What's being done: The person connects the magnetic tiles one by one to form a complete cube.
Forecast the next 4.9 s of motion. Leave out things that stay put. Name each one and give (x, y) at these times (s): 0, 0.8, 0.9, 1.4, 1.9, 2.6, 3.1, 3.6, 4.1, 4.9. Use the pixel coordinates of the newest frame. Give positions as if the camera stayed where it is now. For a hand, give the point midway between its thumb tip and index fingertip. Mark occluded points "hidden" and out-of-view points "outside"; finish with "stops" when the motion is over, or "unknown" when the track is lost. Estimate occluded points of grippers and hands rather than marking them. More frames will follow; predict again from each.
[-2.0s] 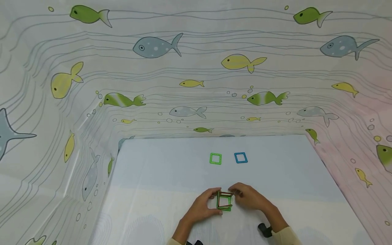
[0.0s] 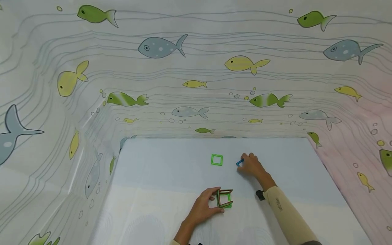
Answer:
blue square magnetic tile: (240, 162) (249, 166) (250, 167) (249, 176) (248, 179) (241, 188) (236, 195) stops
right hand: (237, 164) (241, 167) (242, 168) (244, 176) (244, 179) (237, 189) (231, 197) (229, 198) stops

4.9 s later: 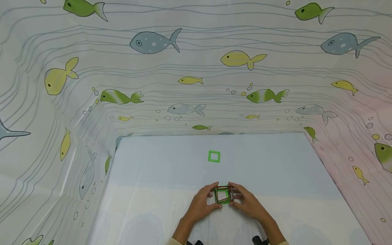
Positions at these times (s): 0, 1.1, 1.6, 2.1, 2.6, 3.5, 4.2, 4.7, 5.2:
right hand: (226, 195) (226, 200) (225, 204) (225, 206) (224, 205) (224, 205) (224, 205) (223, 201) (228, 176)

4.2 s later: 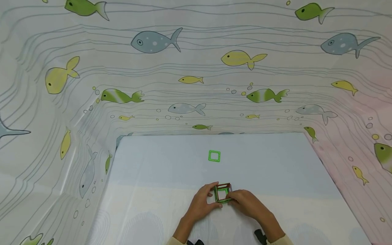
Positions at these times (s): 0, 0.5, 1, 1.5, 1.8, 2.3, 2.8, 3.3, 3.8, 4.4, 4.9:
green square magnetic tile: (214, 156) (214, 156) (214, 156) (214, 156) (214, 157) (215, 156) (215, 156) (221, 158) (228, 167) (226, 183) (224, 190)
right hand: (224, 204) (223, 200) (228, 175) (219, 161) (214, 158) (211, 157) (210, 158) (217, 160) (223, 169) (223, 186) (222, 192)

